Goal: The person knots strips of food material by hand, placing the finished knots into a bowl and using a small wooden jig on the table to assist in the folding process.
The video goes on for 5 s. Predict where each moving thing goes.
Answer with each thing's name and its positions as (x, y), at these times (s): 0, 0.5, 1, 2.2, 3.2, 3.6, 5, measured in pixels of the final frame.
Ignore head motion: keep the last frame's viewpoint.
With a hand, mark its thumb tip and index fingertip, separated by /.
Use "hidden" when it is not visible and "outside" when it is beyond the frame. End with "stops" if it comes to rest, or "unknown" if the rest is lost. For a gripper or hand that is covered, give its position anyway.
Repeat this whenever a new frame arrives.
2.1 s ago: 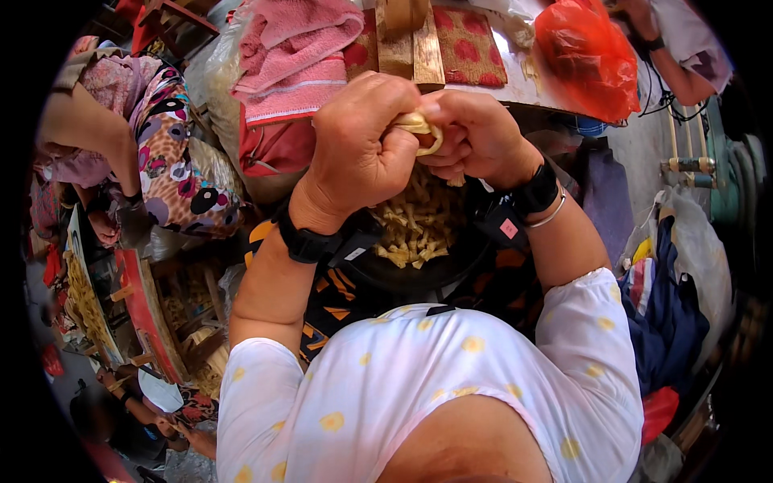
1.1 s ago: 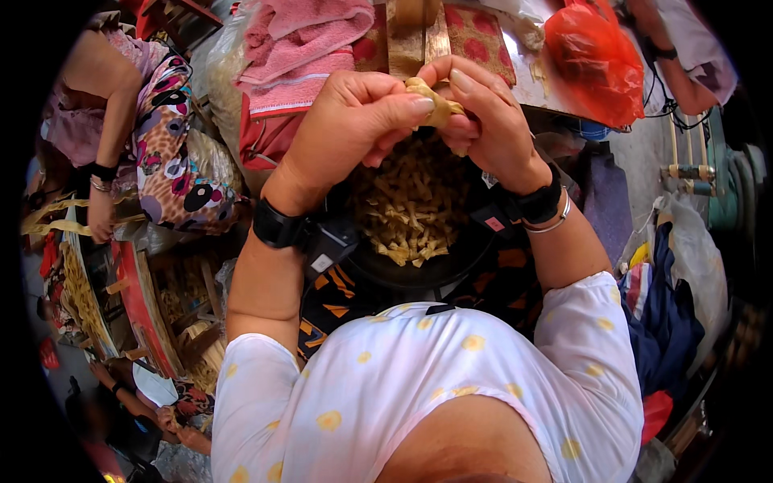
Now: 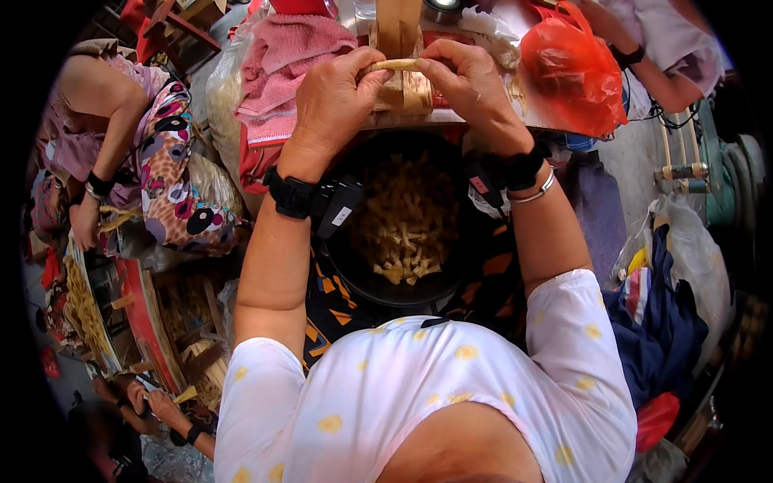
pale yellow tofu skin strip: (401, 64) (417, 75) (375, 125) (400, 137) (404, 123) (418, 145) (368, 109)
left hand: (388, 73)/(384, 64) (392, 114)/(376, 109) (319, 70)/(351, 85) (384, 139)/(386, 143) (367, 125)/(348, 160) (406, 150)/(396, 134) (333, 68)/(371, 73)
right hand: (420, 66)/(420, 66) (422, 70)/(427, 78) (390, 124)/(389, 154) (403, 146)/(404, 143) (450, 119)/(438, 126) (432, 133)/(429, 139) (389, 123)/(392, 152)

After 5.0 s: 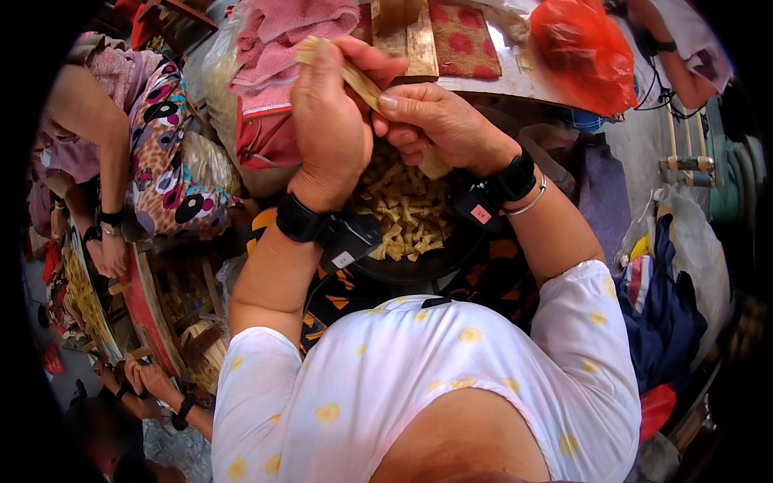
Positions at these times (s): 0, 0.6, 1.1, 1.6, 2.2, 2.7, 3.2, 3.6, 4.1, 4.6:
pale yellow tofu skin strip: (362, 85) (383, 86) (403, 122) (411, 96) (392, 90) (407, 122) (399, 35) (364, 72) (380, 100) hidden
left hand: (321, 40)/(366, 45) (402, 91)/(413, 63) (381, 106)/(390, 104) (384, 88)/(374, 84) (342, 84)/(340, 125) (402, 132)/(387, 135) (384, 41)/(378, 36) (353, 50)/(380, 73) (387, 102)/(402, 92) (413, 163)/(422, 142)
right hand: (386, 99)/(389, 131) (399, 104)/(395, 101) (410, 101)/(419, 128) (431, 92)/(409, 97) (442, 89)/(424, 83) (421, 116)/(425, 118) (419, 30)/(420, 32) (507, 18)/(490, 30) (682, 281)/(676, 275) (592, 324)/(590, 318)

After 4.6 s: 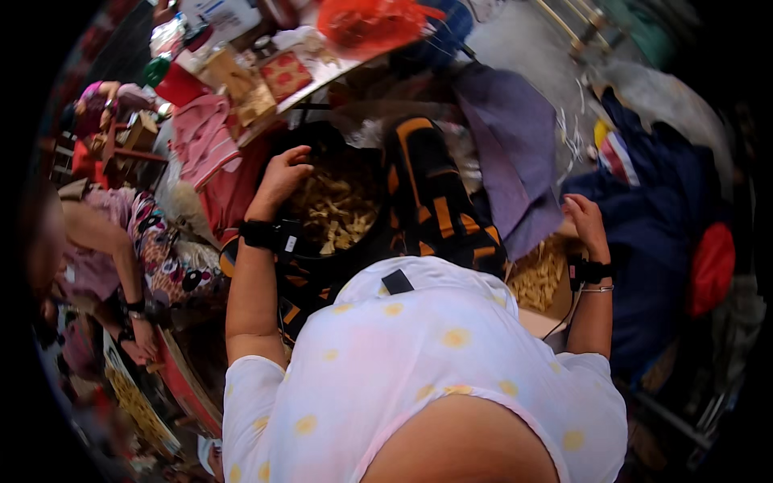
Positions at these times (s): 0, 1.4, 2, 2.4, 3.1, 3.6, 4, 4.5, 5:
white paper tissue: hidden (275, 137) (269, 157) (171, 427) hidden hidden hidden hidden hidden
left hand: (309, 165)/(312, 150) (262, 143)/(262, 133) (270, 168)/(236, 148) (270, 175)/(274, 168) (246, 194)/(251, 197) (257, 196)/(260, 198) (258, 198)/(261, 199) (264, 195)/(266, 199) (273, 196)/(274, 199)
right hand: (565, 200)/(562, 199) (295, 130)/(298, 131) (285, 128)/(272, 135) (180, 345)/(112, 319) outside outside unknown

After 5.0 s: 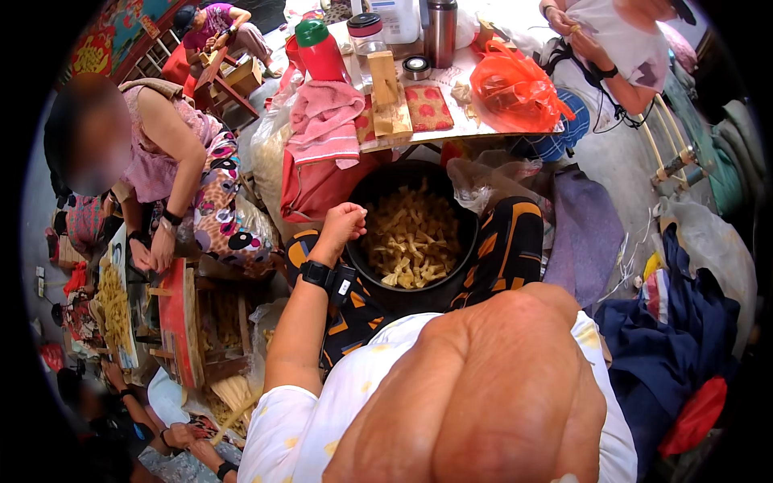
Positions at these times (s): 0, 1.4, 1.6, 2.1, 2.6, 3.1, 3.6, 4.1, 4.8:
clear plastic bag: (483, 182) (483, 182) (483, 182) (483, 182) (483, 182) (496, 199) (564, 203) (512, 186) (512, 186)
left hand: (364, 210)/(363, 213) (391, 182)/(390, 186) (407, 181)/(406, 183) (419, 194)/(415, 192) (422, 213)/(419, 210) (417, 209)/(413, 207) (419, 208)/(416, 204) (423, 230)/(420, 225) (420, 235)/(417, 231)
right hand: outside (484, 64)/(480, 61) (472, 63)/(474, 61) (457, 72)/(457, 73) (508, 176)/(497, 175) (493, 194)/(490, 191) (592, 261)/(592, 259) (523, 274)/(525, 262) (551, 152)/(558, 151)

